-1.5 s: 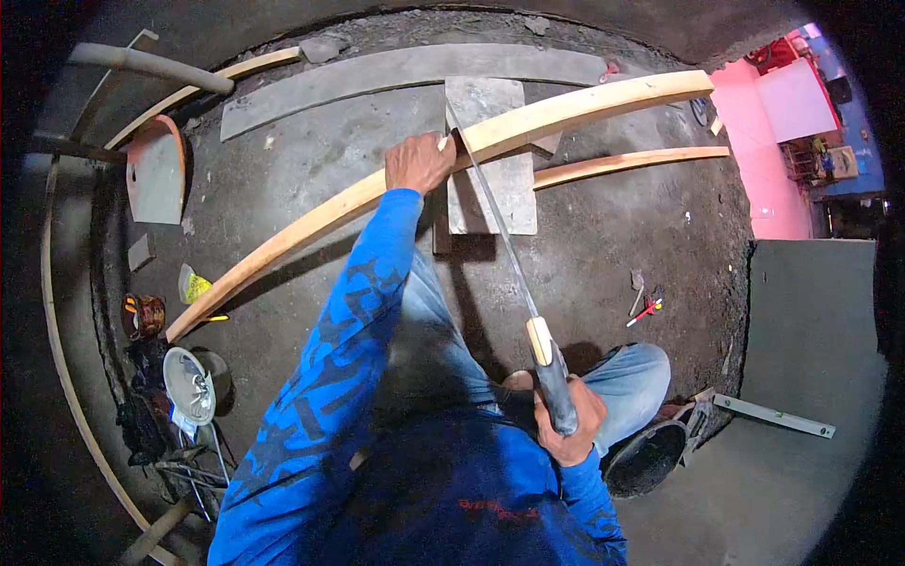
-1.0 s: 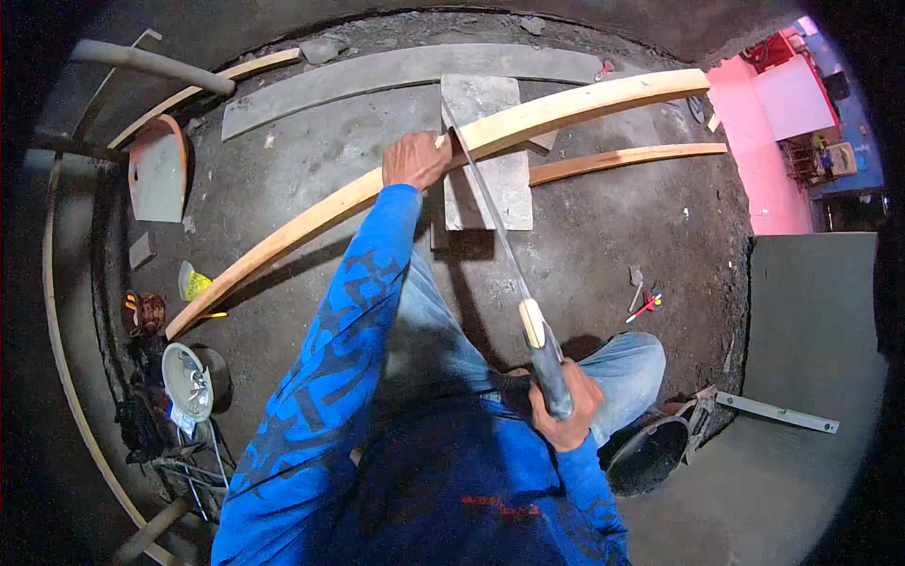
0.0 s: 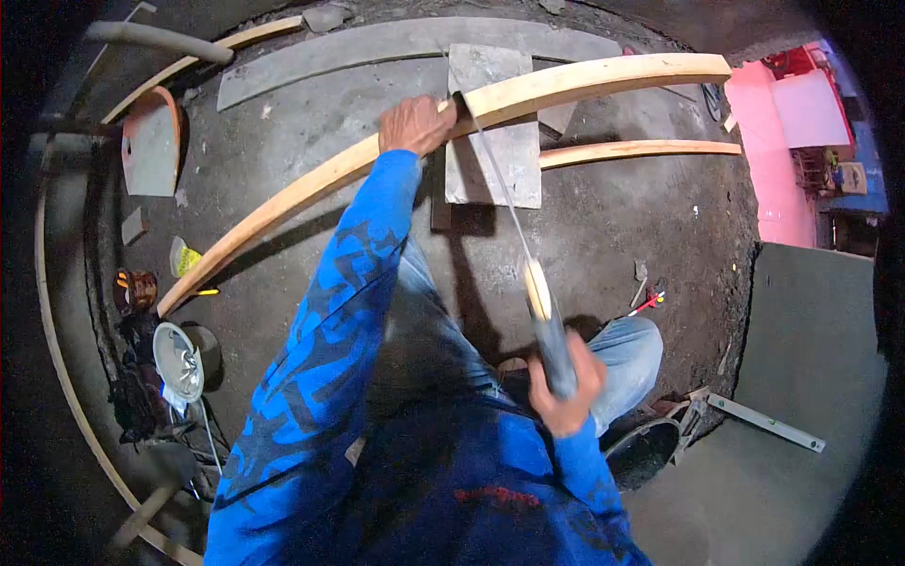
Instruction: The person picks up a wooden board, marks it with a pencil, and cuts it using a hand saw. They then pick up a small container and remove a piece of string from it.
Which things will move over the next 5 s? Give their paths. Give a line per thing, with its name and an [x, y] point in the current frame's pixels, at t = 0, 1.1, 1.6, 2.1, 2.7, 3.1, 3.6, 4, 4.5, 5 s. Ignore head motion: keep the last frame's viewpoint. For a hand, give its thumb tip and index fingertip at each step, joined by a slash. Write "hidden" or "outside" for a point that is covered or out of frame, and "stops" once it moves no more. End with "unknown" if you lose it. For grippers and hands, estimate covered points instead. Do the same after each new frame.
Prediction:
long wooden board: [424, 127] [418, 133] [401, 135] [399, 136] [392, 143] [399, 137] stops
hand saw: [519, 233] [487, 157] [461, 105] [459, 108] [521, 215] [507, 178] [443, 73] [478, 145] [458, 108] [461, 113]
left hand: [446, 107]/[428, 116] [442, 102]/[427, 118] [440, 99]/[432, 117] [438, 97]/[431, 112] [437, 97]/[434, 115] [442, 95]/[432, 116] [440, 94]/[431, 112] [435, 94]/[424, 115] stops
right hand: [529, 348]/[548, 325] [510, 267]/[529, 246] [502, 223]/[511, 204] [500, 226]/[515, 211] [548, 334]/[556, 306] [542, 296]/[550, 277] [472, 128]/[504, 136] [521, 237]/[531, 245] [497, 188]/[508, 198] [506, 194]/[513, 205]

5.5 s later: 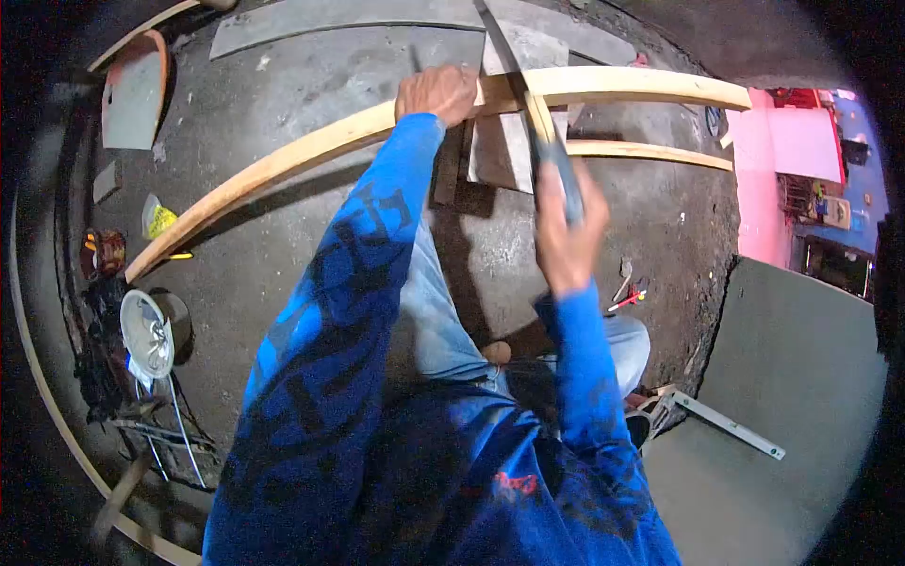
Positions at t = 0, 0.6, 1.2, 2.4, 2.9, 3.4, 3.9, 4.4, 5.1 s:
long wooden board: [421, 106] [421, 100] [419, 100] [406, 106] [407, 109] [404, 112] [407, 109] [413, 109] [417, 111]
hand saw: [523, 91] [537, 125] [553, 195] [557, 225] [565, 247] [564, 246] [584, 86] [559, 205] [518, 98]
right hand: [555, 195]/[554, 198] [566, 227]/[567, 228] [584, 317]/[581, 309] [593, 355]/[589, 339] [599, 381]/[596, 365] [597, 376]/[593, 363] [636, 193]/[623, 177] [604, 326]/[600, 334] [555, 202]/[562, 213]

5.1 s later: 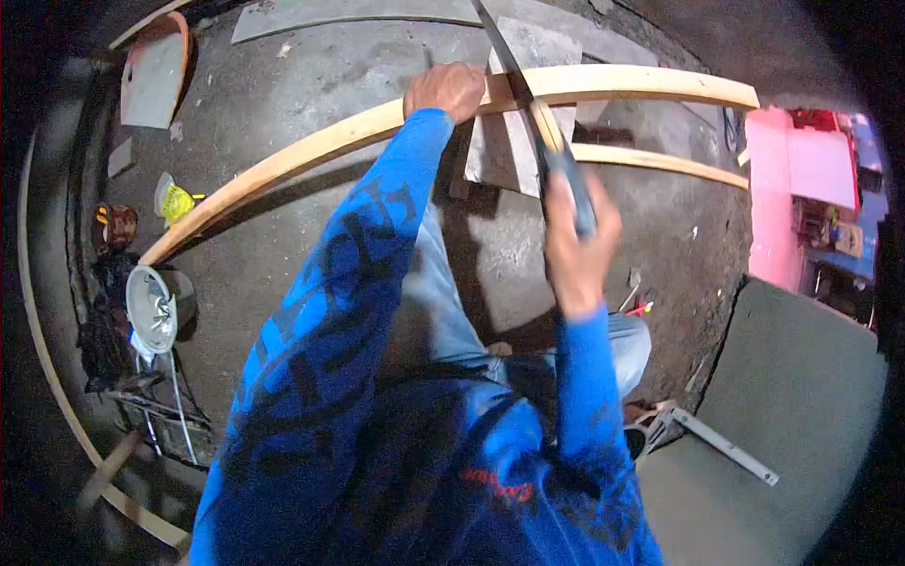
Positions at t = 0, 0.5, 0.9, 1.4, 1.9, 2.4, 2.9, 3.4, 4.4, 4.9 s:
long wooden board: [431, 106] [428, 106] [426, 113] [427, 111] [424, 105] [426, 103] [427, 102] [426, 102] [433, 118] [444, 132]
hand saw: [527, 96] [533, 151] [565, 262] [564, 256] [555, 215] [530, 87] [568, 200] [572, 266] [655, 258] [659, 258]
left hand: [475, 66]/[458, 84] [472, 68]/[458, 85] [471, 74]/[459, 90] [472, 75]/[456, 90] [467, 69]/[455, 78] [465, 71]/[455, 78] [472, 64]/[467, 71] [469, 68]/[457, 75] [472, 80]/[455, 101] [495, 127]/[467, 116]
right hand: [559, 203]/[565, 215] [550, 263]/[559, 263] [578, 393]/[584, 378] [577, 385]/[581, 377] [572, 328]/[578, 322] [576, 168]/[578, 175] [610, 337]/[607, 327] [590, 412]/[602, 408] [664, 429]/[656, 390] [661, 406]/[662, 376]

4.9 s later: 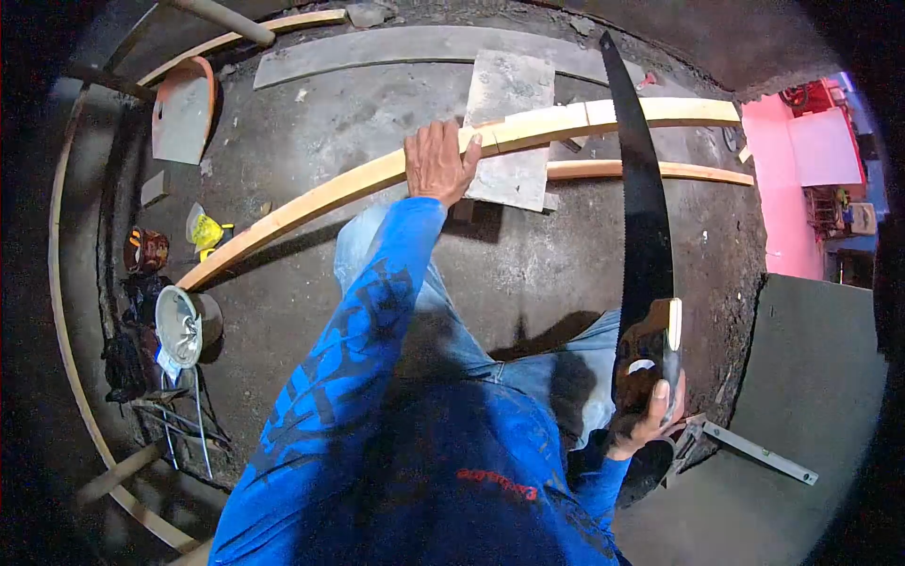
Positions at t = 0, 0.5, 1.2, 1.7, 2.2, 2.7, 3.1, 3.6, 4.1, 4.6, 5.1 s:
long wooden board: [436, 151] [435, 151] [431, 151] [408, 160] [387, 169] [379, 130] [436, 51] [425, 131] [245, 254] [263, 238] [459, 117]
hand saw: [646, 241] [637, 242] [684, 258] [653, 324] [623, 314] [647, 315] [675, 317] stops
left hand: [479, 142]/[455, 136] [489, 153]/[459, 135] [482, 157]/[458, 128] [331, 203]/[309, 205] [283, 207]/[305, 200] [277, 170]/[289, 161] [206, 121]/[230, 96] [140, 316]/[135, 249] [127, 361]/[97, 322] [134, 377]/[125, 307] [111, 411]/[109, 334]
right hand: [663, 380]/[664, 356] [661, 372]/[653, 348] [689, 387]/[684, 359] [642, 354]/[652, 356] [586, 296]/[601, 290] [603, 261]/[610, 255] [697, 107]/[654, 93] [726, 128]/[701, 85] [714, 144]/[695, 87] [718, 139]/[692, 90] [718, 99]/[686, 67]

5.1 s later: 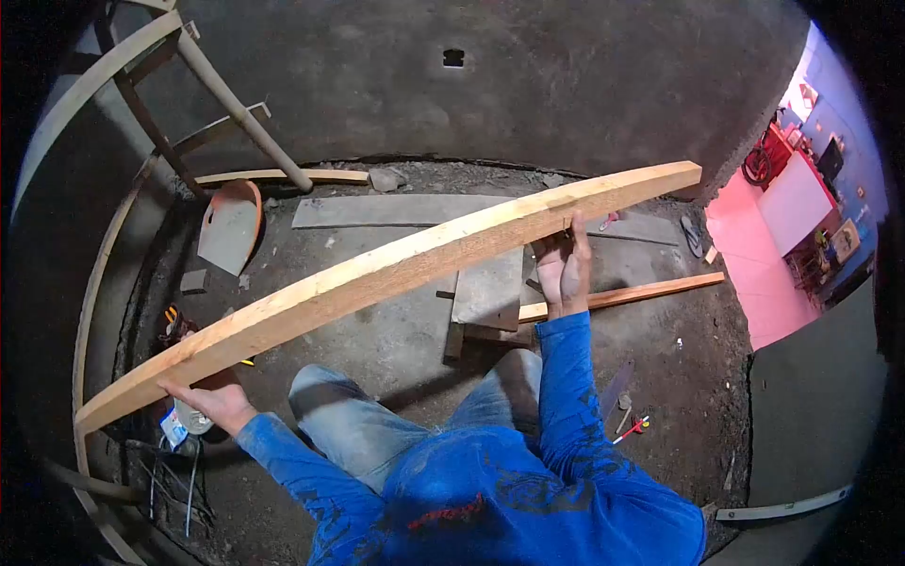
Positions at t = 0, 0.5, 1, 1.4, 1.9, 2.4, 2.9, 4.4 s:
long wooden board: [417, 258] [301, 302] [256, 274] [368, 209] [503, 303] [519, 304] [418, 230] [293, 189]
left hand: [158, 385]/[175, 343] [145, 401]/[163, 345] [130, 377]/[149, 323] [190, 372]/[185, 323] [358, 491]/[382, 449] [393, 494]/[417, 463] [258, 375]/[241, 339] [185, 254]/[209, 246]
right hand: [585, 216]/[564, 204] [587, 206]/[570, 198] [602, 171]/[582, 159] [595, 119]/[578, 113] [598, 147]/[578, 134] [598, 157]/[580, 143] [596, 158]/[587, 153] [586, 131]/[577, 135]

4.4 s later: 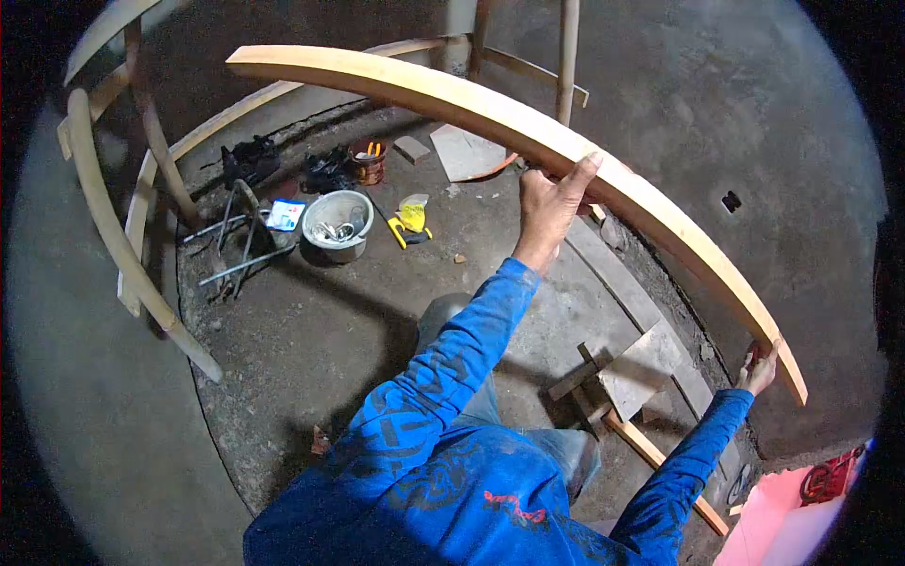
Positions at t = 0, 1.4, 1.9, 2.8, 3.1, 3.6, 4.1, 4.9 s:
long wooden board: [629, 195] [686, 344] [668, 322] [626, 393] [630, 390] [594, 356] [583, 344] [598, 358]
left hand: [592, 159]/[583, 169] [453, 223]/[467, 210] [466, 191]/[467, 185] [505, 254]/[501, 263] [501, 259]/[491, 269] [503, 284]/[485, 281] [487, 285]/[487, 266] [499, 295]/[500, 277]
right hand: [777, 341]/[769, 338] [749, 405]/[747, 391] [730, 389]/[725, 377] [683, 442]/[676, 445] [693, 427]/[685, 438] [693, 414]/[687, 425] stops

